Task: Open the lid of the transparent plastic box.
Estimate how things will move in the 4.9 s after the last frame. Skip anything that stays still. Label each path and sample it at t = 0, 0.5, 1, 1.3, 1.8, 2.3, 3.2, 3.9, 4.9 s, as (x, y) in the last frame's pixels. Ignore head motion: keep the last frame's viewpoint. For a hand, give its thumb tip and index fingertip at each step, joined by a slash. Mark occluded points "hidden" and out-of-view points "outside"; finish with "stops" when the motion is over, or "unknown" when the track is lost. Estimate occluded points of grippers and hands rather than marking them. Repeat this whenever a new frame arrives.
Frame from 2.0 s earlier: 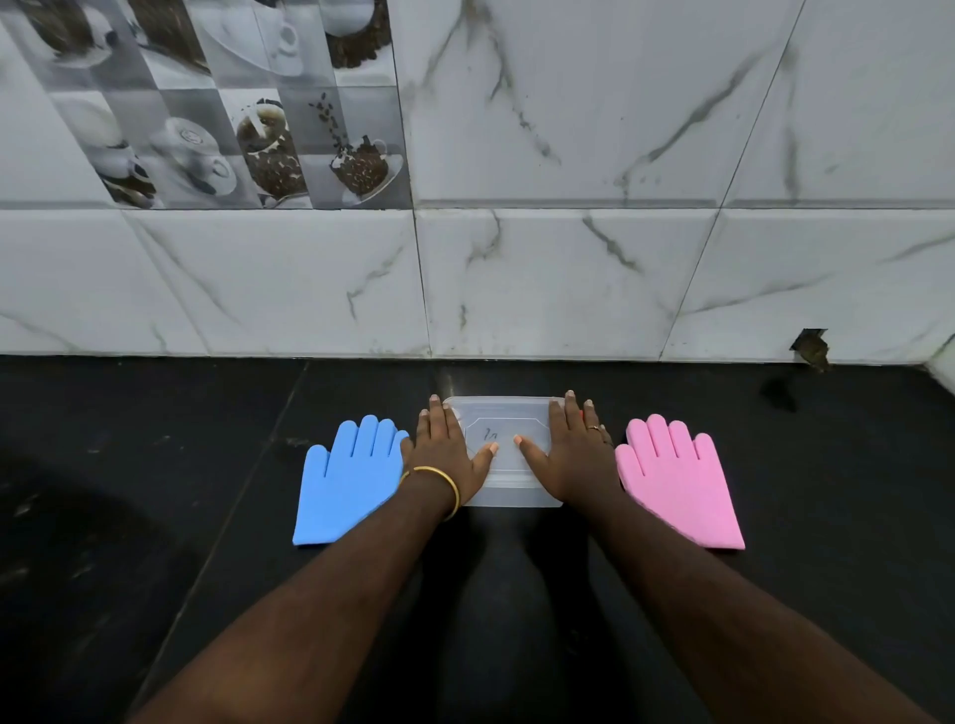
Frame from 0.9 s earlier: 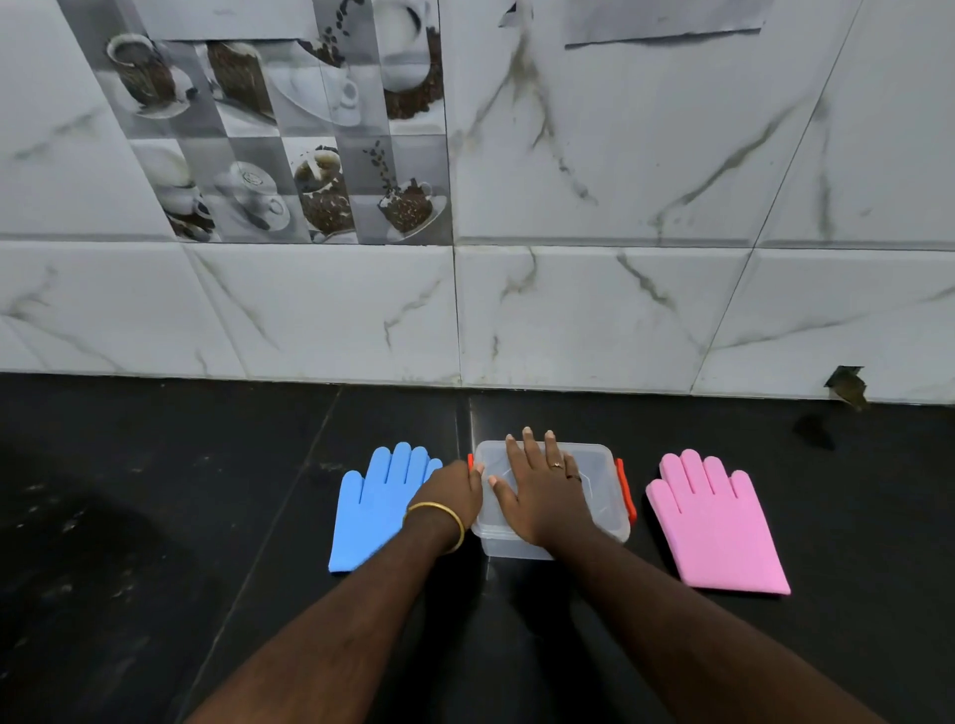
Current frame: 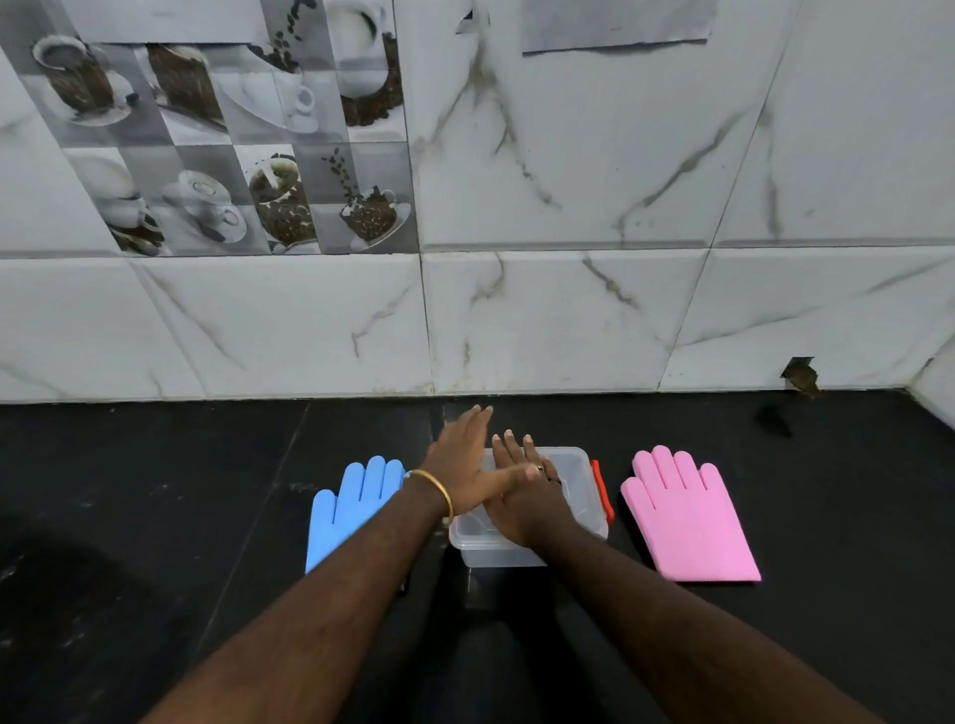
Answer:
transparent plastic lid: (527, 496) (527, 496) (527, 496) (527, 496) (527, 496) (518, 494) (517, 486) (516, 381) (512, 398)
left hand: (532, 469)/(492, 410) (545, 549)/(540, 451) (547, 551)/(538, 455) (548, 551)/(539, 456) (475, 432)/(468, 448) (452, 513)/(454, 513) (460, 507)/(455, 506) (460, 410)/(472, 442) (450, 409)/(451, 407)
right hand: (481, 479)/(498, 434) (593, 470)/(595, 493) (609, 485)/(598, 500) (585, 513)/(579, 514) (518, 461)/(544, 417) (468, 557)/(441, 466) (471, 541)/(450, 456) (509, 376)/(526, 279) (576, 398)/(579, 392)

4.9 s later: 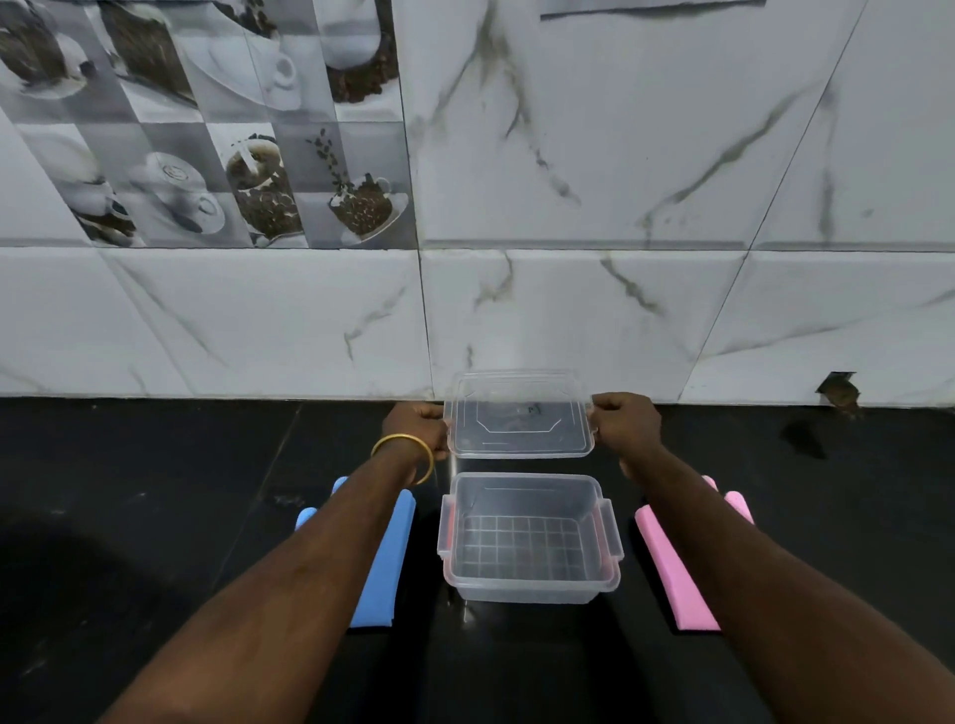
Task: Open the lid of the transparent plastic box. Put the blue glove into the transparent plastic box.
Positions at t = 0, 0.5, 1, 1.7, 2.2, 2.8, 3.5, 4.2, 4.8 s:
transparent plastic lid: (518, 415) (520, 462) stops
blue rubber glove: (376, 557) (376, 557) (376, 557) (376, 557) (376, 557) (341, 562) (333, 548) (419, 434) (518, 455)
left hand: (449, 423)/(451, 421) (453, 424)/(448, 464) (460, 429)/(453, 467) (464, 403)/(423, 333) (377, 427)/(317, 344) (285, 563)/(249, 538) (308, 566)/(307, 575) (410, 448)/(415, 443) (391, 420)/(510, 419)
right hand: (589, 417)/(592, 408) (587, 435)/(589, 466) (586, 442)/(585, 474) (540, 416)/(577, 336) (432, 448)/(471, 351) (340, 588)/(379, 573) (329, 581)/(345, 577) (428, 434)/(435, 428) (548, 449)/(545, 441)

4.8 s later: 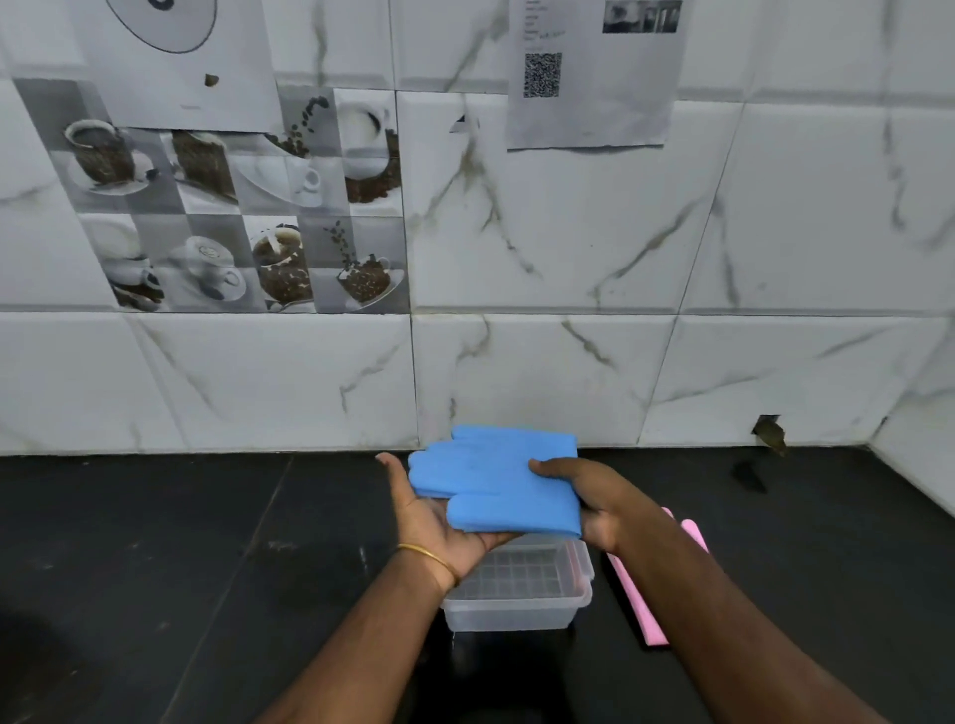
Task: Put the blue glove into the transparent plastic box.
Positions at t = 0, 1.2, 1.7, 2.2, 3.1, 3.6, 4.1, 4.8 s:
blue rubber glove: (500, 479) (505, 544) (504, 548) (506, 552) (518, 562) (514, 569) stops
left hand: (396, 447)/(492, 450) (464, 518)/(494, 530) (472, 531)/(494, 536) (494, 530)/(495, 564) (500, 595)/(500, 546) (498, 606)/(499, 563) (496, 571)/(500, 532) (497, 589)/(497, 545)
right hand: (525, 472)/(522, 469) (545, 557)/(521, 526) (542, 551)/(533, 537) (540, 557)/(530, 540) (550, 546)/(538, 536) (539, 555)/(535, 554) (534, 564)/(520, 538) (531, 560)/(516, 538)

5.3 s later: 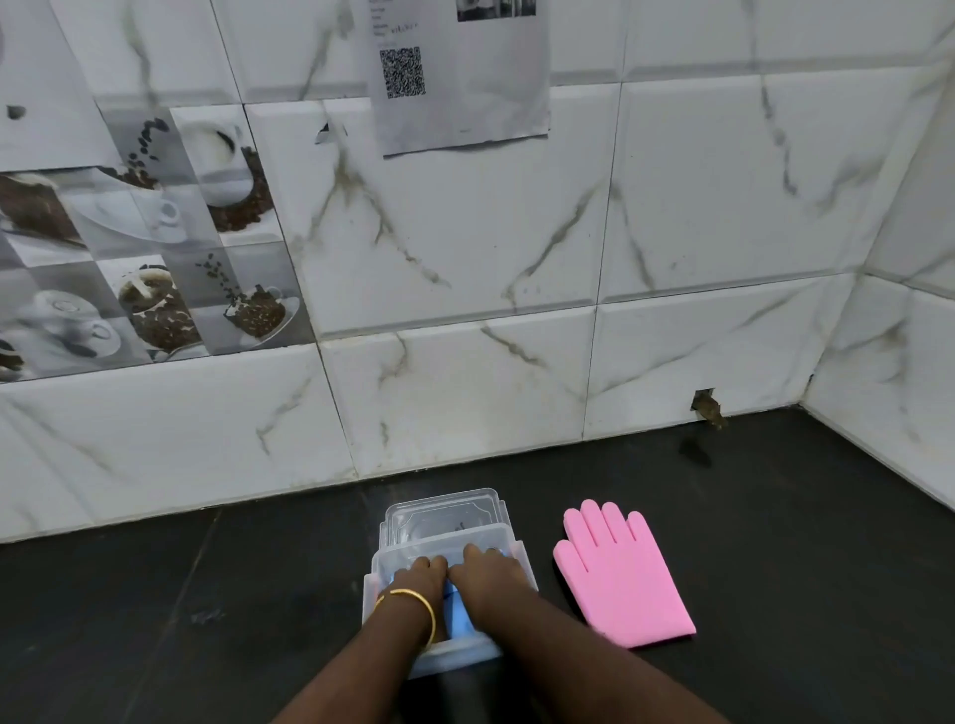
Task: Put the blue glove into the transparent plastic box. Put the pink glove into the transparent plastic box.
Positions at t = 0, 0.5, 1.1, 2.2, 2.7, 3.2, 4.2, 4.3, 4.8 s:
blue rubber glove: (455, 608) (457, 641) stops
pink rubber glove: (622, 576) (622, 576) (621, 577) (605, 482) (383, 500) (439, 576) (447, 571) (448, 578) (443, 584)
left hand: (445, 629)/(439, 570) (534, 546)/(521, 524) (597, 606)/(566, 606) (563, 486)/(599, 512) (406, 501)/(443, 491) (349, 547)/(412, 552) (389, 545)/(424, 551) (394, 553)/(422, 563) (403, 578)/(401, 554)
right hand: (600, 565)/(604, 555) (533, 516)/(526, 517) (658, 609)/(681, 602) (610, 474)/(620, 463) (420, 483)/(406, 475) (490, 564)/(485, 559) (487, 576)/(493, 526) (486, 580)/(493, 528) (498, 577)/(494, 537)

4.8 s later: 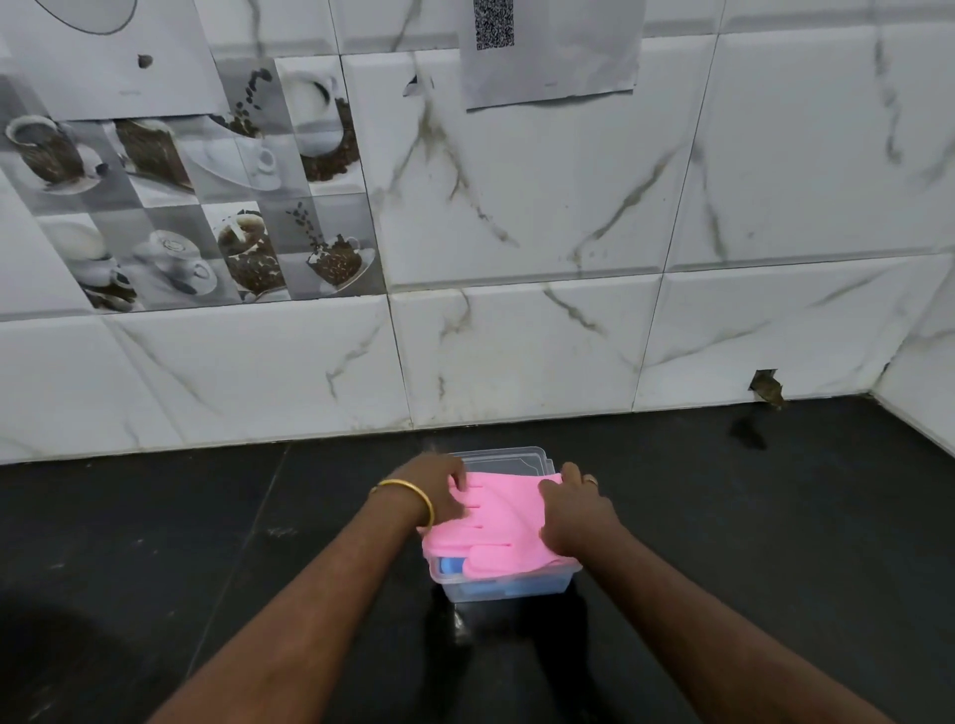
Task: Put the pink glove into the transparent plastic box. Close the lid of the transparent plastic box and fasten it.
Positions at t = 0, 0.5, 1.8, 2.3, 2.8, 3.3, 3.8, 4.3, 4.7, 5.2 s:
transparent plastic lid: (498, 464) (498, 464) (498, 464) (498, 464) (498, 464) (494, 473) (495, 475) (498, 423) (505, 432) (503, 488)
left hand: (463, 512)/(460, 492) (480, 527)/(487, 502) (481, 571)/(487, 505) (478, 564)/(490, 513) (488, 556)/(486, 517) (445, 462)/(430, 482) (444, 455)/(436, 485) (414, 389)/(436, 428) (444, 436)/(429, 445) (442, 514)/(429, 513)
right hand: (548, 523)/(546, 488) (528, 519)/(506, 501) (535, 562)/(509, 508) (530, 547)/(500, 513) (531, 559)/(503, 507) (544, 449)/(559, 455) (537, 467)/(551, 473) (557, 388)/(563, 421) (565, 414)/(578, 425) (564, 487)/(572, 482)

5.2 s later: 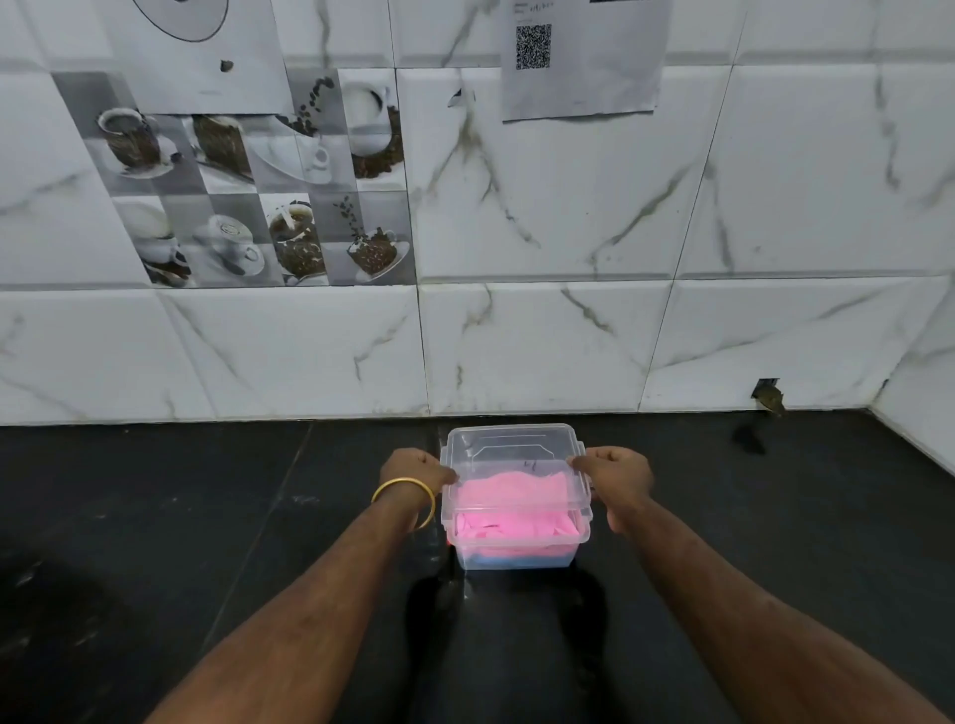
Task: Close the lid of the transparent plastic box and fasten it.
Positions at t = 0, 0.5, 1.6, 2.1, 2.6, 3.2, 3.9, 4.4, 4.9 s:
transparent plastic lid: (515, 467) (515, 497) (513, 505) (517, 504) (518, 505) (518, 503) (504, 506) (519, 503) (516, 503)
left hand: (460, 483)/(448, 481) (458, 504)/(449, 503) (496, 541)/(474, 463) (451, 494)/(460, 517) (458, 498)/(441, 499) (455, 503)/(430, 490) (462, 501)/(449, 456) (535, 539)/(520, 450) (534, 534)/(524, 452)
right hand: (572, 467)/(580, 463) (573, 498)/(580, 495) (506, 510)/(519, 465) (471, 501)/(479, 460) (471, 503)/(481, 462) (469, 505)/(482, 463) (474, 500)/(484, 459) (581, 484)/(566, 520) (562, 494)/(577, 499)

